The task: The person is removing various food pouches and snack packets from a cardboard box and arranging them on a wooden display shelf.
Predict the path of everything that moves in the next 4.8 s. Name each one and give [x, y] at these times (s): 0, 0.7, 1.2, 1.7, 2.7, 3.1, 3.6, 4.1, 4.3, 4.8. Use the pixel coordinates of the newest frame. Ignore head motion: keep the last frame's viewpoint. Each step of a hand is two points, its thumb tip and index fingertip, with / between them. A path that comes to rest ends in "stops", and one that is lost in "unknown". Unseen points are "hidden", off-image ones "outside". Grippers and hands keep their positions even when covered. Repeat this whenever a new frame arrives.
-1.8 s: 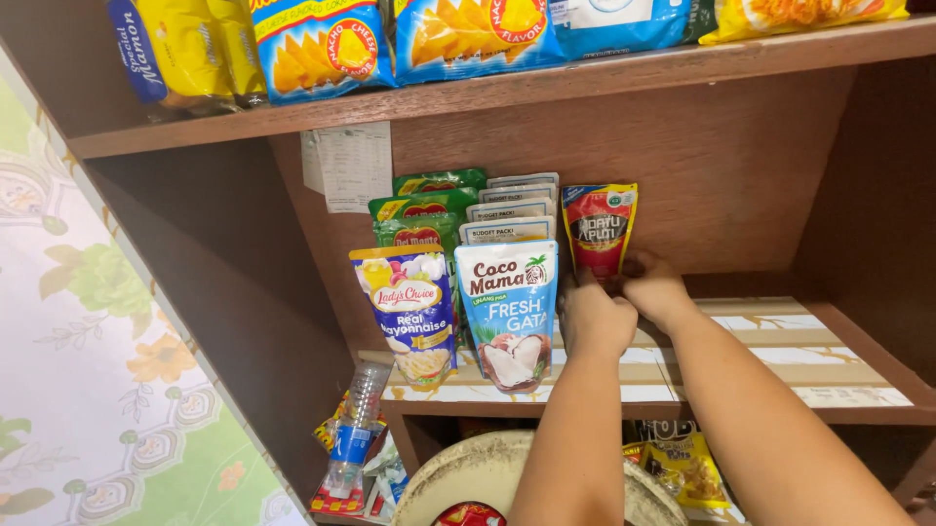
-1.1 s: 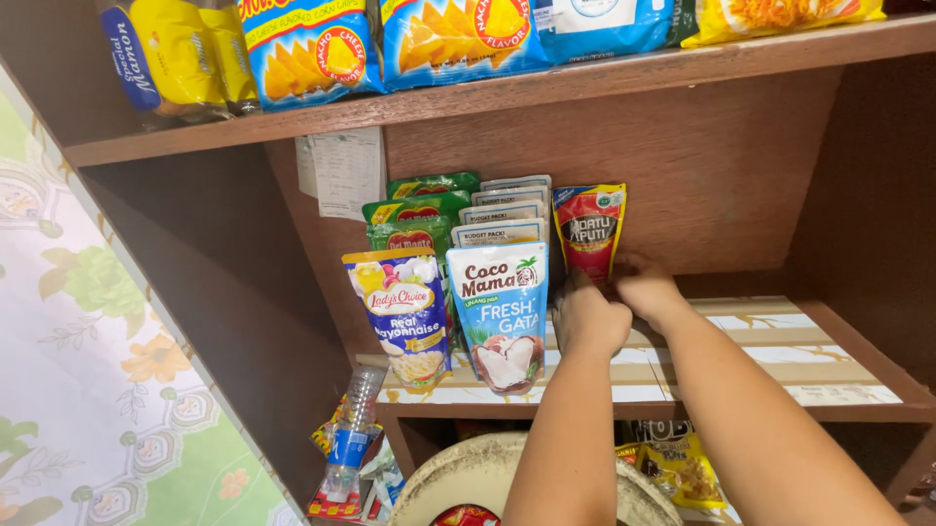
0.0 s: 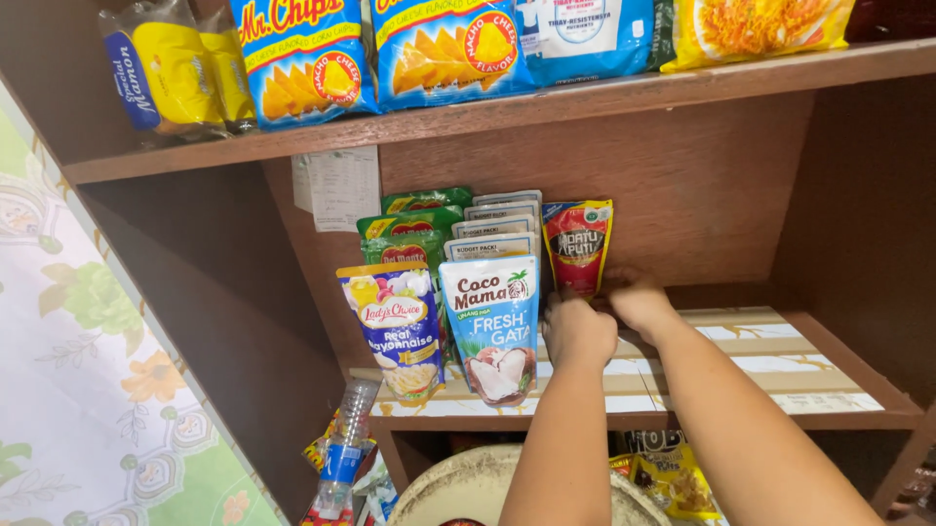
left hand: [595, 315]/[569, 292] [599, 325]/[591, 318] [599, 407]/[596, 398] outside outside outside outside outside outside outside
right hand: [605, 293]/[600, 276] [599, 314]/[597, 306] [609, 384]/[614, 356] outside/[576, 512] outside outside outside outside outside outside

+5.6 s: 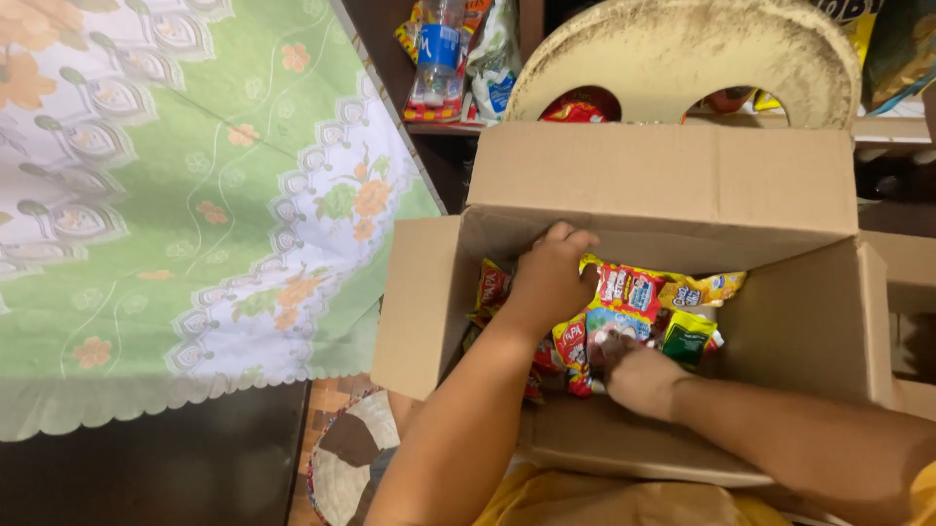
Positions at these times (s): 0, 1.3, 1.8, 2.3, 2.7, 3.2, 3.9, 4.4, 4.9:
blue Coco Mama pouch: [616, 330] [664, 294] [662, 289] [654, 270] [670, 292] [691, 292] [642, 264] [654, 261] [661, 250]
left hand: [591, 267]/[595, 240] [638, 280]/[638, 260] [633, 281]/[630, 270] [618, 256]/[626, 255] [651, 264]/[634, 255] [602, 233]/[589, 238] [622, 246]/[634, 218] [608, 228]/[612, 218] [607, 217]/[606, 210]
right hand: [629, 383]/[625, 369] [660, 275]/[672, 267] [651, 293]/[664, 270] [660, 281]/[652, 261] [666, 271]/[686, 256] [675, 284]/[718, 286] [691, 262]/[724, 230] [687, 215]/[693, 217] [700, 203]/[696, 204]

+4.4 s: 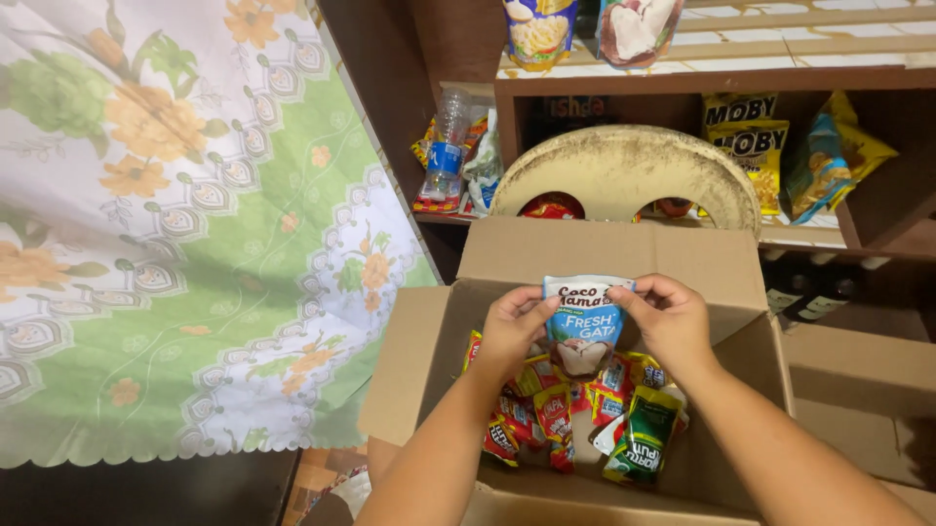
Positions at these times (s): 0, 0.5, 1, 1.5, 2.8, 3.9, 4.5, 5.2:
blue Coco Mama pouch: [584, 323] [588, 314] [579, 311] [604, 304] outside outside outside outside
left hand: [557, 300]/[561, 294] [554, 292]/[555, 287] [548, 287]/[551, 286] [561, 289]/[563, 275] outside outside outside outside
right hand: [615, 291]/[621, 293] [624, 282]/[623, 283] [619, 288]/[617, 284] [639, 288]/[644, 282] outside outside outside outside

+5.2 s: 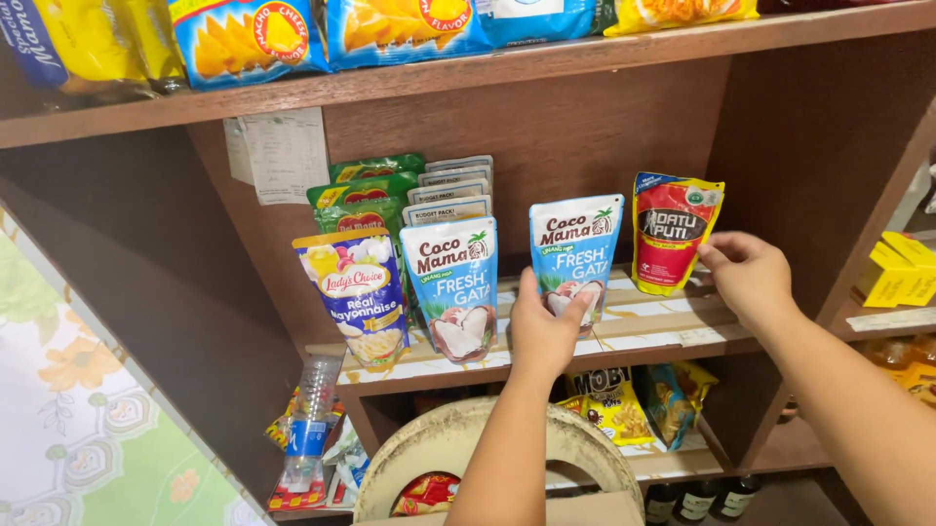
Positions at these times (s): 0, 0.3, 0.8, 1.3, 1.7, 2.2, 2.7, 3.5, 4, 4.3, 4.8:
red Datu Puti pouch: [673, 232] [673, 220] [673, 220] [673, 220] [673, 220] [673, 220] [673, 220] [673, 220] [659, 218] [608, 221] [541, 215]
blue Coco Mama pouch: [573, 260] [582, 262] [551, 222] [528, 183] [520, 178] [516, 177] [518, 178] [555, 157] stops
left hand: [589, 295]/[557, 276] [596, 291]/[561, 262] [569, 265]/[520, 235] [549, 234]/[535, 220] [543, 226]/[538, 210] [542, 234]/[541, 208] [541, 241]/[540, 214] [626, 238]/[620, 227] [629, 232]/[626, 231] [580, 246]/[579, 243] [531, 251]/[520, 239]
right hand: [700, 243]/[707, 239] [608, 309]/[616, 264] [563, 265]/[576, 244] [548, 244]/[561, 224] [550, 242]/[554, 221] [550, 243]/[545, 218] [549, 246]/[546, 219] [715, 245]/[719, 232] [689, 240]/[691, 239] [637, 241]/[634, 242] [572, 234]/[569, 230]

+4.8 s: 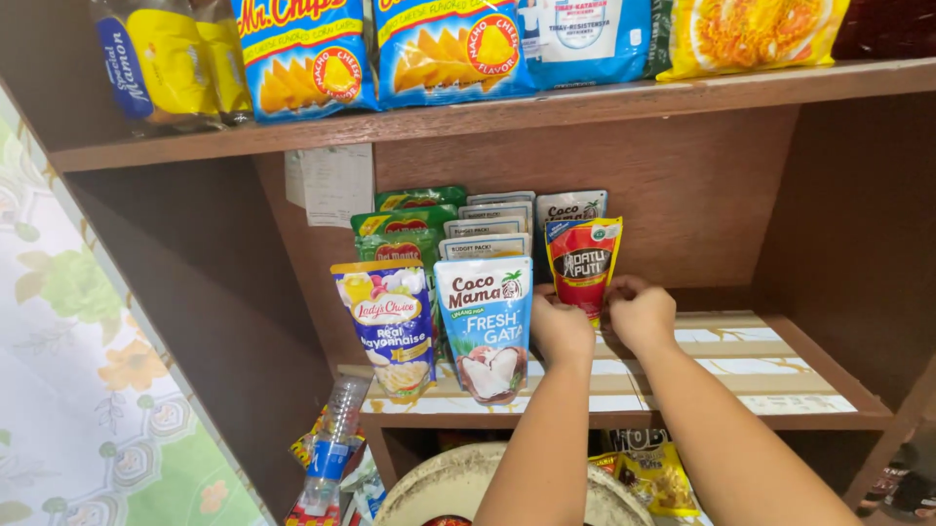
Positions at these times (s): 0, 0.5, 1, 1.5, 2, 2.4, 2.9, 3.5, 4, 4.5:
left hand: [567, 306]/[556, 292] [581, 306]/[558, 280] [579, 302]/[554, 275] [595, 317]/[555, 301] [604, 418]/[565, 370] outside outside outside outside outside
right hand: [613, 291]/[611, 287] [609, 290]/[608, 284] [608, 289]/[610, 281] [615, 306]/[624, 307] [630, 375]/[647, 366] outside/[638, 514] outside outside outside outside

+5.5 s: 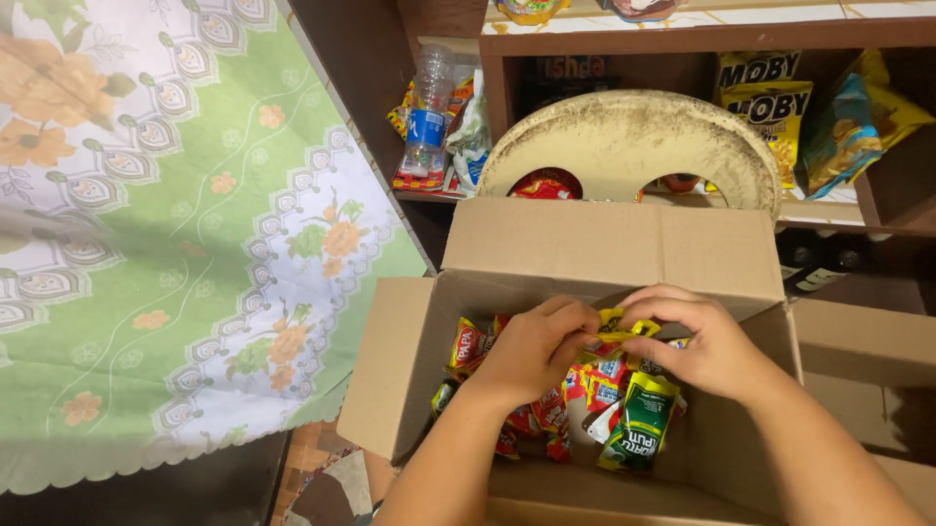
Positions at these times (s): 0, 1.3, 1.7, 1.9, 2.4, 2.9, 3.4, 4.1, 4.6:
red Datu Puti pouch: [617, 329] [605, 349] [607, 335] [615, 348] [606, 357] [623, 336] [595, 343] [624, 386] [605, 313]
left hand: [589, 340]/[592, 328] [576, 338]/[580, 329] [583, 327]/[588, 318] [594, 349]/[597, 333] [591, 346]/[591, 330] [569, 321]/[570, 307] [575, 323]/[605, 335] [625, 378]/[632, 372] [571, 301]/[609, 298]
right hand: [634, 341]/[631, 329] [630, 354]/[622, 343] [624, 348]/[619, 337] [629, 346]/[625, 331] [625, 353]/[645, 344] [645, 346]/[656, 335] [628, 407]/[637, 398] [651, 327]/[642, 326] [668, 298]/[654, 291]

